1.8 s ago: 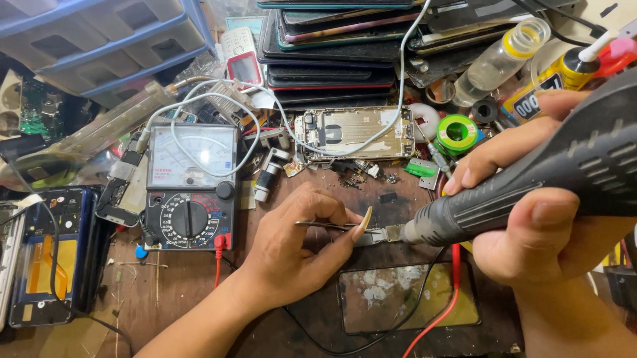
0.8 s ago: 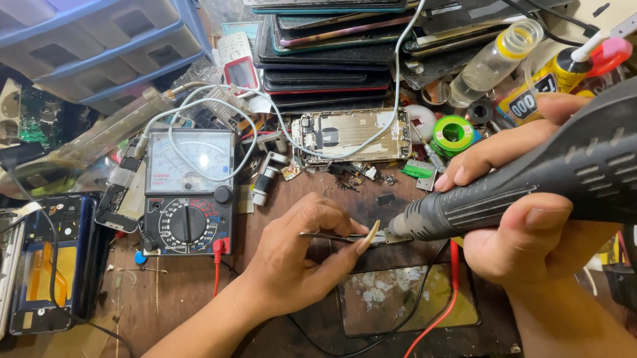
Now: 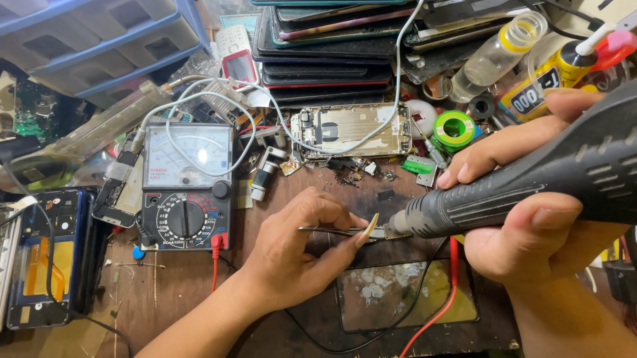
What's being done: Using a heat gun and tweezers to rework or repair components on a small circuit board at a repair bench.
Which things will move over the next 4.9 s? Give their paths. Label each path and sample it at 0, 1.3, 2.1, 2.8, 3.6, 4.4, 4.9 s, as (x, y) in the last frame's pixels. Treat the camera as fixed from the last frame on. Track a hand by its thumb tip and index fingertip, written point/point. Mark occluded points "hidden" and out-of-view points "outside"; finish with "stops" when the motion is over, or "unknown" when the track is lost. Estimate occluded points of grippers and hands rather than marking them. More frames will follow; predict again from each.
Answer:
black heat gun: (538, 179) (528, 180) (554, 171) (542, 177) (537, 178) (540, 179) (535, 182)
right hand: (548, 191)/(497, 170) (536, 199)/(505, 161) (535, 197)/(524, 143) (539, 199)/(513, 151) (544, 205)/(517, 151) (550, 203)/(514, 156) (538, 209)/(495, 173)

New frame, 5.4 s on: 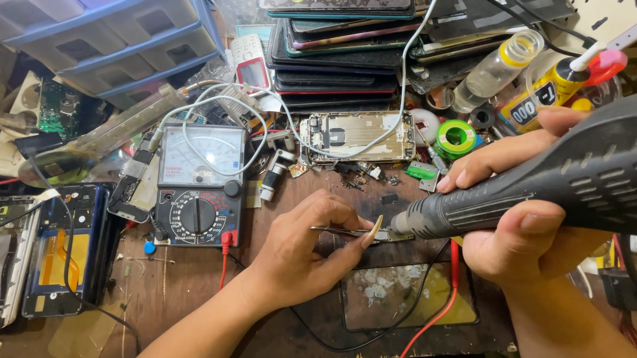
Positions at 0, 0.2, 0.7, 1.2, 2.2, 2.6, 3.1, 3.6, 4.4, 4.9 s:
right hand: (542, 198)/(503, 165) (540, 201)/(498, 169) (541, 208)/(515, 162) (550, 208)/(530, 151) (547, 209)/(511, 166) (545, 210)/(507, 168) (545, 207)/(509, 163) (549, 213)/(510, 166) (542, 207)/(508, 161) (542, 206)/(500, 170)

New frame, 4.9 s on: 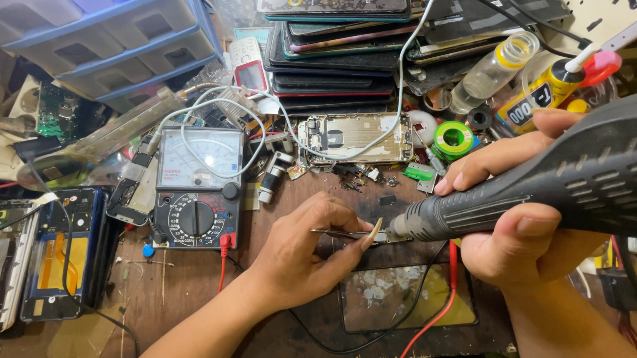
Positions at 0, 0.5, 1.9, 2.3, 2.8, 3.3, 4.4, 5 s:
metal tweezers: (342, 233) (343, 233) (338, 232) (339, 233) (340, 232) (341, 233) (323, 224) (324, 224)
left hand: (367, 238)/(353, 229) (367, 237)/(353, 230) (363, 235)/(347, 228) (363, 236)/(347, 228) (364, 235)/(347, 228) (365, 237)/(351, 227) (355, 226)/(340, 218) (354, 226)/(337, 219)
right hand: (535, 207)/(495, 171) (535, 207)/(493, 174) (528, 202)/(496, 171) (523, 204)/(498, 165) (521, 209)/(501, 166) (524, 207)/(489, 173) (523, 211)/(517, 158) (525, 210)/(508, 166)

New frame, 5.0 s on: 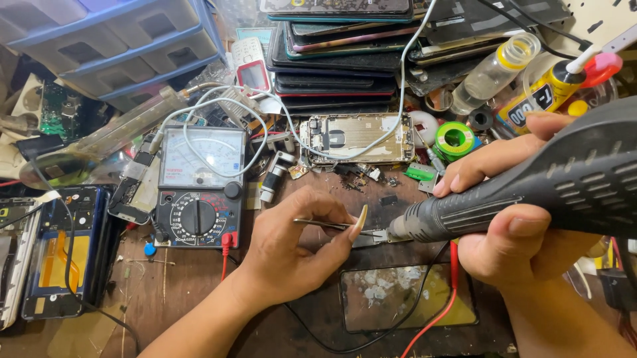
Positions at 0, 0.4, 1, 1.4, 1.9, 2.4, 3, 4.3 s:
black heat gun: (527, 182) (532, 180) (539, 176) (545, 172) (544, 177) (542, 179) (543, 175) (555, 163)
metal tweezers: (326, 224) (336, 229) (339, 229) (340, 229) (341, 230) (341, 230) (341, 230) (335, 225)
left hand: (356, 226)/(339, 218) (362, 233)/(348, 226) (365, 235)/(352, 228) (367, 235)/(353, 226) (368, 235)/(353, 228) (367, 235)/(355, 228) (366, 234)/(353, 229) (362, 228)/(348, 223)
right hand: (527, 209)/(510, 167) (526, 205)/(500, 172) (526, 201)/(520, 156) (523, 194)/(532, 149) (526, 206)/(491, 182) (527, 205)/(490, 183) (528, 201)/(517, 159) (533, 189)/(500, 164)

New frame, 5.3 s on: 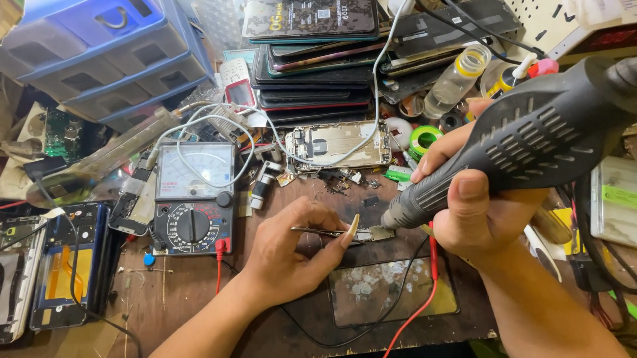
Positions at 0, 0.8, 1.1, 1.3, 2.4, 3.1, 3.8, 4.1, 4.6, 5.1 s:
metal tweezers: (321, 232) (318, 229) (319, 231) (321, 233) (323, 235) (320, 244) (319, 236) stops
right hand: (464, 172)/(475, 127) (467, 169)/(469, 130) (463, 169)/(474, 108) (465, 174)/(452, 160) (477, 174)/(460, 160) (477, 174)/(464, 159) (474, 173)/(451, 175) (466, 186)/(451, 165) (474, 177)/(442, 186) (474, 167)/(450, 166)

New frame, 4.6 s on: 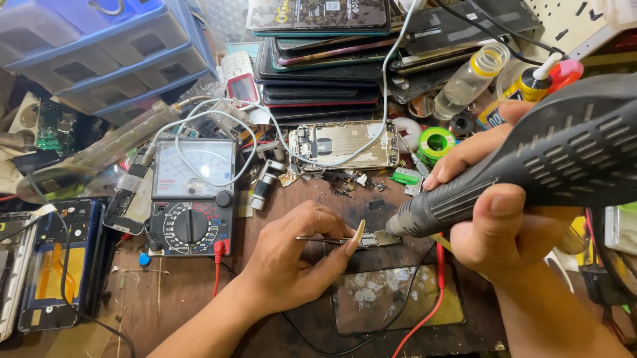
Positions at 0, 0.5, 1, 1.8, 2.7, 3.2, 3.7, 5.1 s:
metal tweezers: (326, 240) (328, 239) (330, 240) (326, 241) (343, 241) (348, 241) stops
left hand: (354, 240)/(338, 235) (354, 241)/(341, 234) (358, 242)/(343, 236) (353, 240)/(338, 237) (369, 246)/(357, 237) (374, 246)/(362, 237) stops
right hand: (500, 186)/(458, 192) (499, 174)/(467, 170) (506, 175)/(482, 156) (498, 186)/(462, 182) (506, 169)/(491, 145) (503, 169)/(480, 156) (493, 167)/(472, 162) (502, 168)/(466, 177)

